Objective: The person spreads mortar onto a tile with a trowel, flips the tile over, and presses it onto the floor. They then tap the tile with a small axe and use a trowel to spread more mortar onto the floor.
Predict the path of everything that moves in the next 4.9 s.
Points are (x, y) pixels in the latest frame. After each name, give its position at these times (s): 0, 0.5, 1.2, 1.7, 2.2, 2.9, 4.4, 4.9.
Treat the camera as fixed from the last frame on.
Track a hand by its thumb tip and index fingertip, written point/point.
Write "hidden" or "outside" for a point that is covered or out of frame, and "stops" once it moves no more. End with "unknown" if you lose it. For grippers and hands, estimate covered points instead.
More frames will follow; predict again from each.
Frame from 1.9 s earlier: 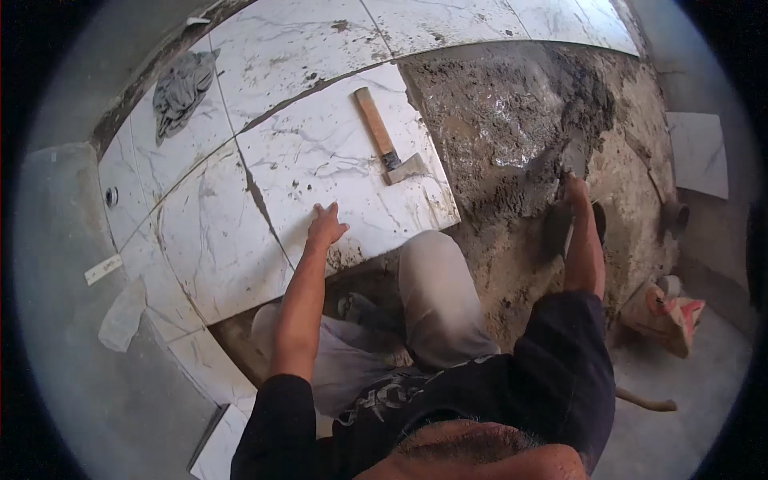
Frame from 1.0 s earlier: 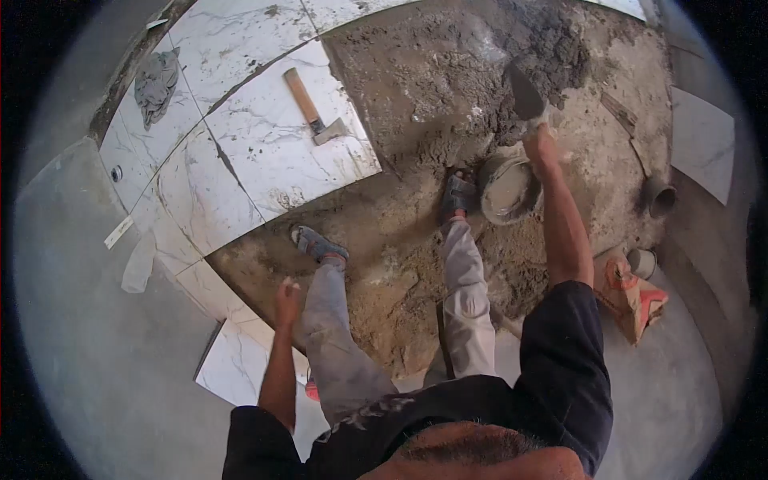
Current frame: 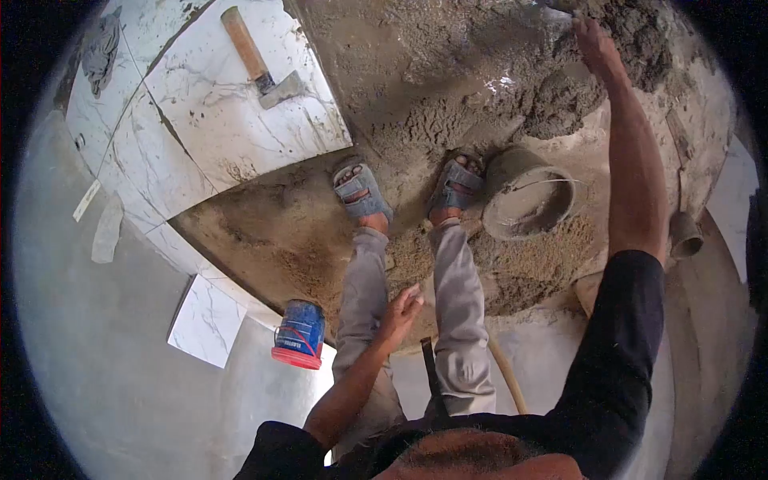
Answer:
metal mason's trowel: (557, 16) (601, 22) (560, 88) (523, 89) (517, 84) (550, 92) (597, 143) (587, 190)
right hand: (577, 34)/(578, 20) (589, 52)/(604, 47) (563, 132)/(574, 125) (500, 122)/(518, 124) (485, 116)/(501, 118) (529, 113)/(531, 122) (594, 192)/(601, 175) (586, 245)/(592, 229)

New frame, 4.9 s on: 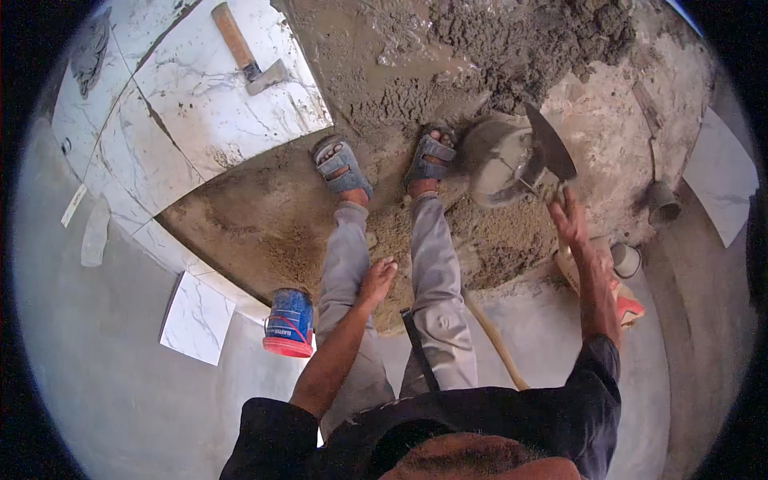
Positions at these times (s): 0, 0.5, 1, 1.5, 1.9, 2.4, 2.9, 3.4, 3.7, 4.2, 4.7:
metal mason's trowel: (552, 149) (648, 147) (618, 149) (472, 148) (577, 122) (543, 109) (520, 114) (411, 111) (399, 104) outside (458, 69)
cement-coated bucket with wire handle: (504, 160) (595, 144) (605, 136) stops
left hand: (395, 264)/(392, 256) (396, 263)/(392, 255) (423, 255)/(421, 243) (443, 248)/(439, 230) (499, 242)/(492, 226) (500, 240)/(493, 227) (500, 236)/(494, 224) (500, 235)/(494, 220) (499, 233)/(495, 217) (498, 228)/(493, 211) (498, 226)/(493, 209)
right hand: (555, 199)/(560, 184) (630, 185)/(637, 178) (609, 186)/(612, 170) (506, 171)/(510, 156) (571, 153)/(576, 148) (532, 123)/(534, 125) (537, 143)/(532, 137) (449, 121)/(448, 110) (442, 116)/(438, 103) outside (500, 65)/(494, 56)

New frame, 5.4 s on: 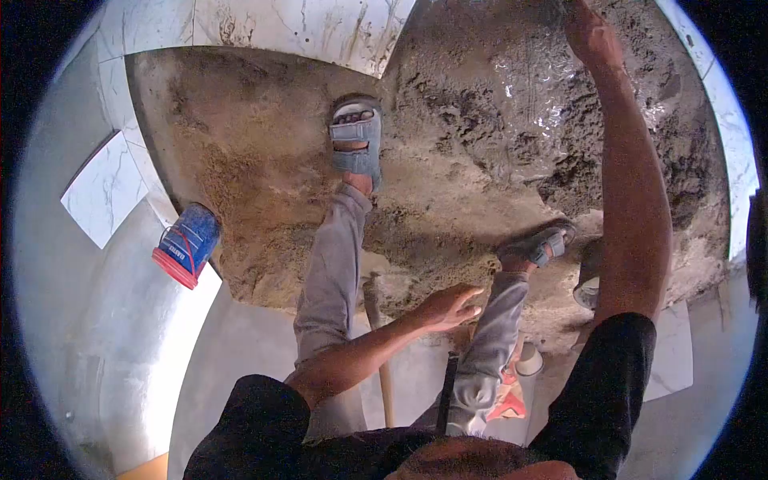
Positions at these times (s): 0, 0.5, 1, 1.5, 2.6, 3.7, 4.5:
metal mason's trowel: (564, 6) (538, 129) outside outside (435, 118) outside outside
right hand: (573, 15)/outside (583, 159)/(581, 141) (572, 28)/(581, 12) outside (475, 164)/(473, 136) outside outside

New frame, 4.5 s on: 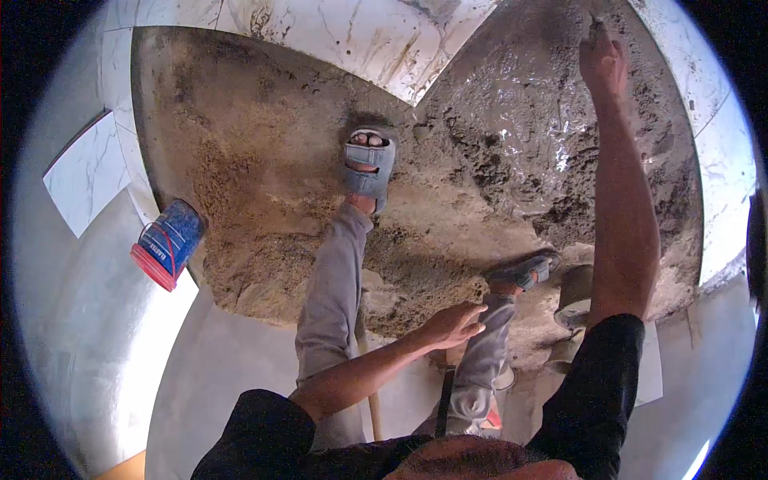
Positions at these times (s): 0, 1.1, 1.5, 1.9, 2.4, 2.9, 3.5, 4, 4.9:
metal mason's trowel: (596, 12) (602, 39) (554, 50) (474, 160) (585, 36) (678, 172) (663, 172) (666, 206) (642, 231)
right hand: (583, 37)/(594, 19) (591, 63)/(602, 49) (568, 106)/(571, 84) (514, 197)/(513, 181) (606, 46)/(613, 27) (661, 198)/(678, 189) (648, 191)/(644, 185) (650, 217)/(640, 218) (615, 253)/(620, 254)

